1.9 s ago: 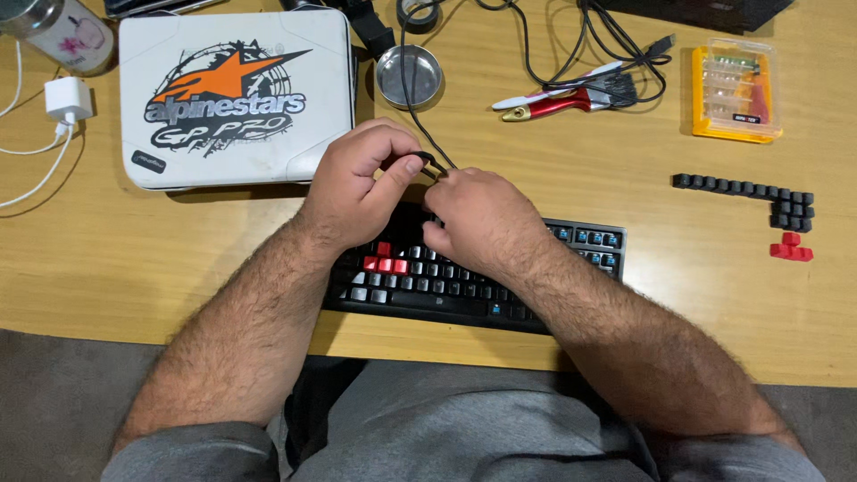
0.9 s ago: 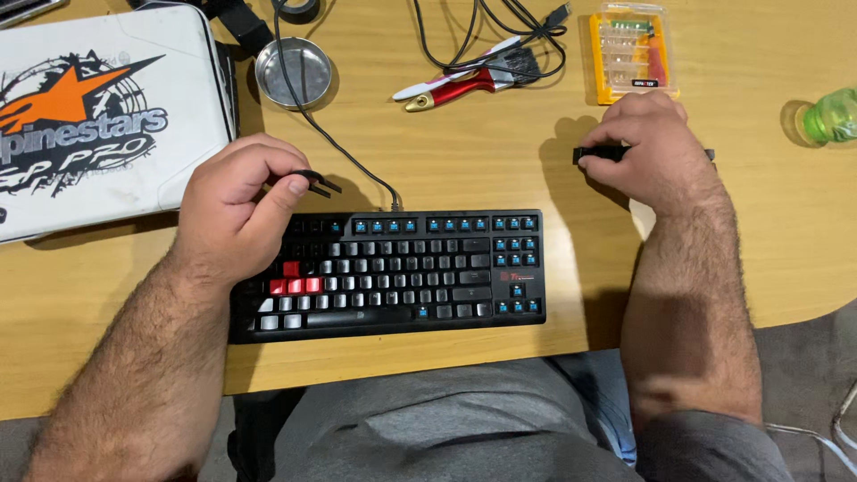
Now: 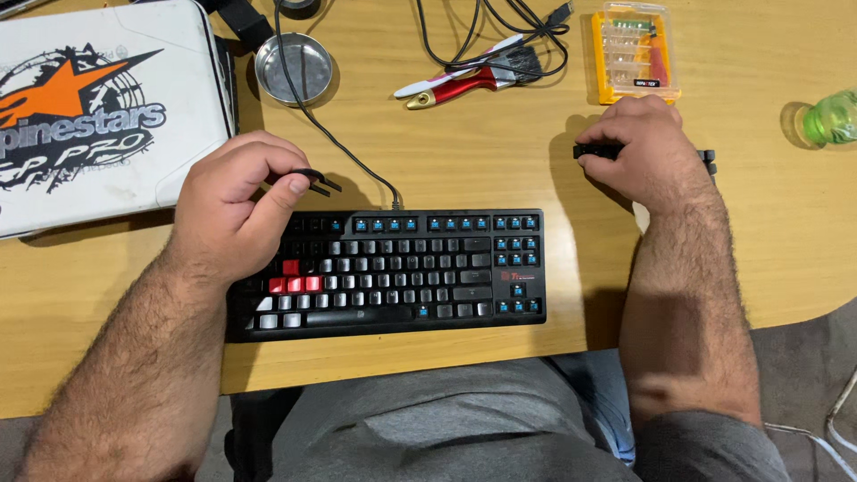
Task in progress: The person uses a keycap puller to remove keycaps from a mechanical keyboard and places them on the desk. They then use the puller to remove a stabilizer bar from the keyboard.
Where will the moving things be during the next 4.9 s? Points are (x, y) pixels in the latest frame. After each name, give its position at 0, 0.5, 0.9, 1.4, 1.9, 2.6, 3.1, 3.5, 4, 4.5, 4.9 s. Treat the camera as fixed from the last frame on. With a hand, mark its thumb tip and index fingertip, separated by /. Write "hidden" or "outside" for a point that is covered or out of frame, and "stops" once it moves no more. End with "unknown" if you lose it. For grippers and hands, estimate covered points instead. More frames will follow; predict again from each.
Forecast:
black keycap puller: (313, 178) (250, 150) (236, 144) (251, 151) (260, 151) (291, 167) (291, 167) (276, 157) (226, 136) (227, 141) (235, 143)
black keycap: (317, 225) (317, 225) (375, 205) (455, 178) (542, 148) (564, 152) (565, 149) (566, 150) (529, 164) stops
left hand: (301, 172)/(303, 181) (227, 143)/(240, 157) (216, 142)/(224, 151) (232, 146)/(239, 157) (240, 146)/(248, 156) (275, 160)/(277, 170) (275, 161)/(277, 170) (258, 152)/(262, 159) (203, 133)/(217, 144) (206, 138)/(213, 151) (211, 139)/(223, 152)
right hand: (584, 160)/(580, 144) (463, 204)/(454, 174) (322, 242)/(326, 217) (323, 235)/(335, 217) (542, 154)/(550, 142) (568, 159)/(563, 138) (571, 158)/(565, 139) (570, 159)/(566, 134) (324, 248)/(317, 214) (309, 236)/(320, 219) (307, 236)/(321, 216)

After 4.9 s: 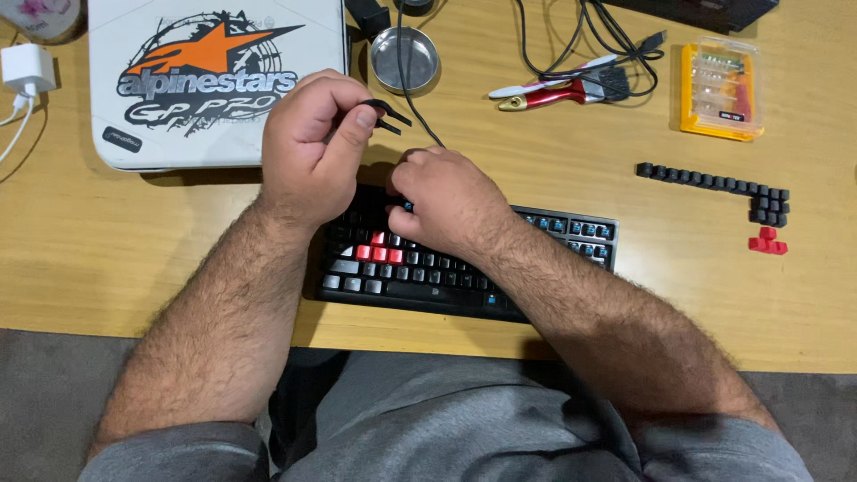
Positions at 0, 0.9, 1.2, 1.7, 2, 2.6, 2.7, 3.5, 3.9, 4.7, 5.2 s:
black keycap puller: (383, 111) (395, 120) (395, 123) (394, 122) (372, 104) (357, 97) (362, 100) (363, 101) (380, 111) (389, 121) (372, 107)
black keycap: (376, 197) (376, 197) (376, 197) (376, 197) (376, 197) (457, 183) (466, 181) (592, 158) (621, 162) stops
left hand: (367, 105)/(369, 118) (384, 111)/(382, 122) (383, 114)/(381, 125) (380, 114)/(381, 123) (358, 98)/(361, 108) (340, 93)/(346, 106) (346, 96)/(349, 108) (345, 95)/(353, 102) (368, 101)/(370, 113) (376, 112)/(375, 121) (356, 96)/(358, 105)
right hand: (395, 213)/(409, 197) (632, 176)/(636, 163) (631, 174)/(633, 158) (635, 173)/(635, 157) (590, 177)/(591, 149) (377, 212)/(394, 193) (375, 212)/(392, 192) (588, 168)/(595, 151) (620, 170)/(630, 152) (624, 167)/(621, 156) (648, 146)/(652, 124)

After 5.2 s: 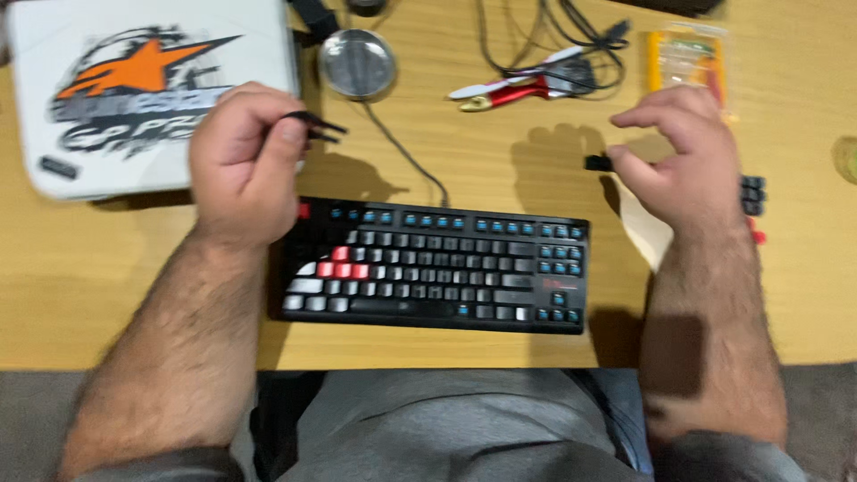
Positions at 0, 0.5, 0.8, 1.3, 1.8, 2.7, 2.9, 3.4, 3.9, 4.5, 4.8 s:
black keycap puller: (315, 125) (280, 106) (296, 115) (288, 115) (342, 148) (340, 147) (339, 146) (342, 145) (348, 149) stops
red keycap: (303, 210) (303, 210) (369, 197) (479, 175) (587, 153) (575, 162) stops
left hand: (294, 115)/(301, 123) (254, 100)/(270, 107) (270, 106)/(283, 115) (258, 107)/(273, 114) (326, 139)/(328, 150) (324, 140)/(325, 146) (323, 139)/(326, 145) (327, 140)/(328, 145) (335, 142)/(334, 148) stops
right hand: (616, 144)/(618, 122) (311, 226)/(330, 208) (291, 214)/(311, 208) (295, 214)/(306, 203) (587, 162)/(591, 149) (579, 168)/(573, 156) (579, 167)/(573, 159) (583, 168)/(582, 144) (518, 265)/(520, 242) (517, 263)/(526, 250) (517, 263)/(530, 249)

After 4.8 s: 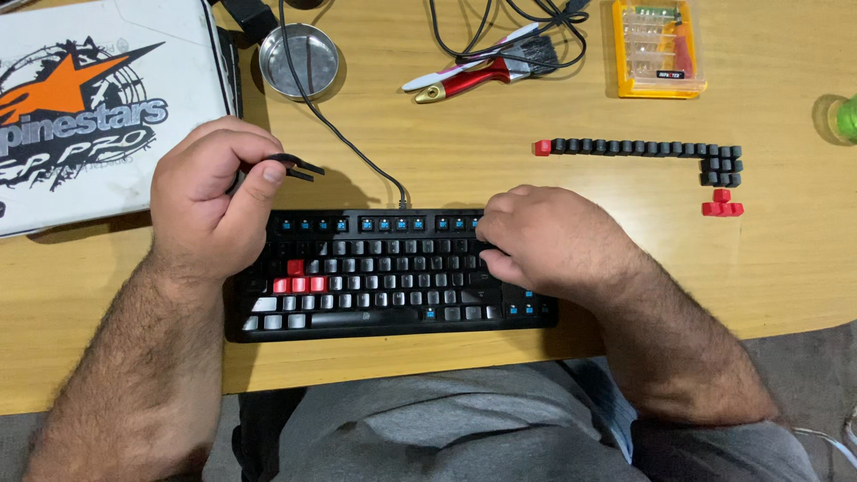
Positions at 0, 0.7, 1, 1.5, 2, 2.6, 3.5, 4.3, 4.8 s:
black keycap puller: (292, 165) (308, 176) (312, 180) (320, 182) (326, 189) (325, 191) (552, 408) stops
wide black keycap: hidden (493, 245) (492, 245) (485, 247) (490, 244) (692, 188) (683, 173) stops
left hand: (276, 156)/(278, 165) (294, 170)/(296, 179) (300, 173)/(301, 181) (310, 169)/(316, 179) (320, 177)/(323, 187) (312, 184)/(313, 192) (551, 392)/(547, 402) stops
right hand: (489, 259)/(500, 243) (492, 257)/(503, 244) (493, 258)/(494, 240) (488, 257)/(497, 243) (489, 255)/(495, 240) (685, 193)/(681, 183) (709, 176)/(704, 157) (745, 158)/(739, 148) (707, 175)/(701, 168)

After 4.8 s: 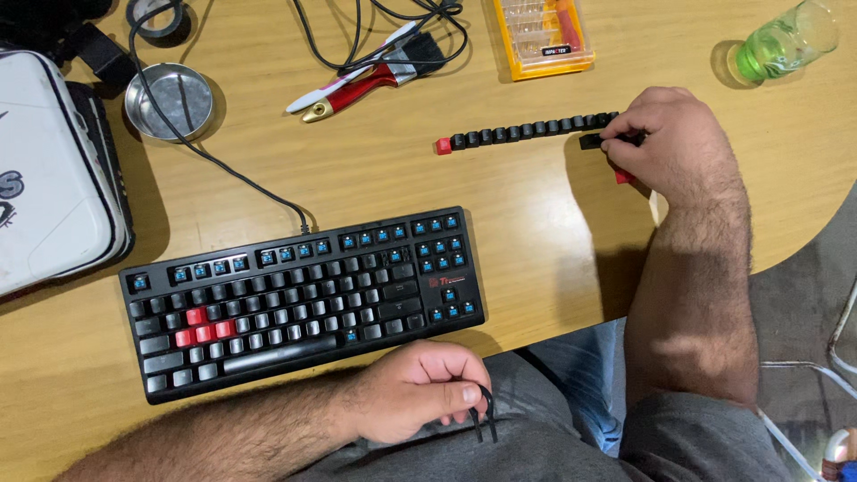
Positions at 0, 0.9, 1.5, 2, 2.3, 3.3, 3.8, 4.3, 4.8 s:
black keycap puller: (483, 408) (484, 408) (483, 408) (488, 412) (490, 411) (324, 189) (333, 188) stops
black keycap: (368, 261) (368, 261) (368, 261) (368, 261) (368, 261) hidden hidden (577, 141) (578, 142)
left hand: (481, 393)/(481, 405) (480, 394)/(481, 404) (479, 392)/(481, 403) (483, 397)/(485, 407) (481, 401)/(485, 405) (308, 209)/(299, 195) (377, 368)/(382, 218) (349, 369)/(375, 232) (350, 370)/(375, 235)
right hand: (614, 143)/(607, 138) (663, 102)/(659, 97) (619, 134)/(616, 128) (417, 259)/(406, 232) (365, 278)/(360, 253) (402, 235)/(401, 219) (593, 148)/(596, 129) (582, 147)/(581, 134) (588, 143)/(587, 134)

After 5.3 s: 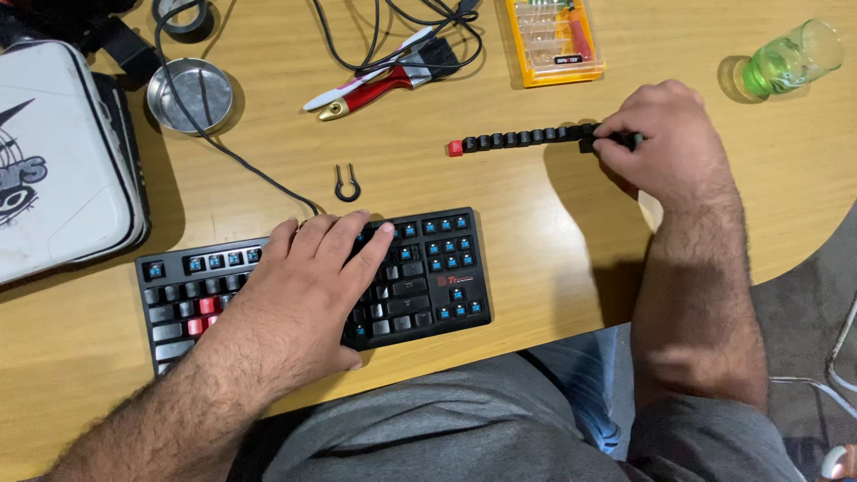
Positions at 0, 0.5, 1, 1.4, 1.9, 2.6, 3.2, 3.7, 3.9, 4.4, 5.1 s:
black keycap: hidden hidden hidden hidden hidden (391, 251) (618, 133) (577, 152) stops
left hand: (358, 367)/(386, 230) (348, 352)/(345, 209) (358, 353)/(367, 209) (370, 356)/(373, 208) (363, 367)/(364, 202) (365, 365)/(363, 208) (371, 369)/(367, 217) stops
right hand: (599, 142)/(599, 135) (380, 276)/(372, 252) (386, 273)/(371, 244) (395, 271)/(386, 242) (386, 272)/(384, 239) (390, 264)/(387, 242) (622, 139)/(622, 126) (585, 157)/(581, 148) stops

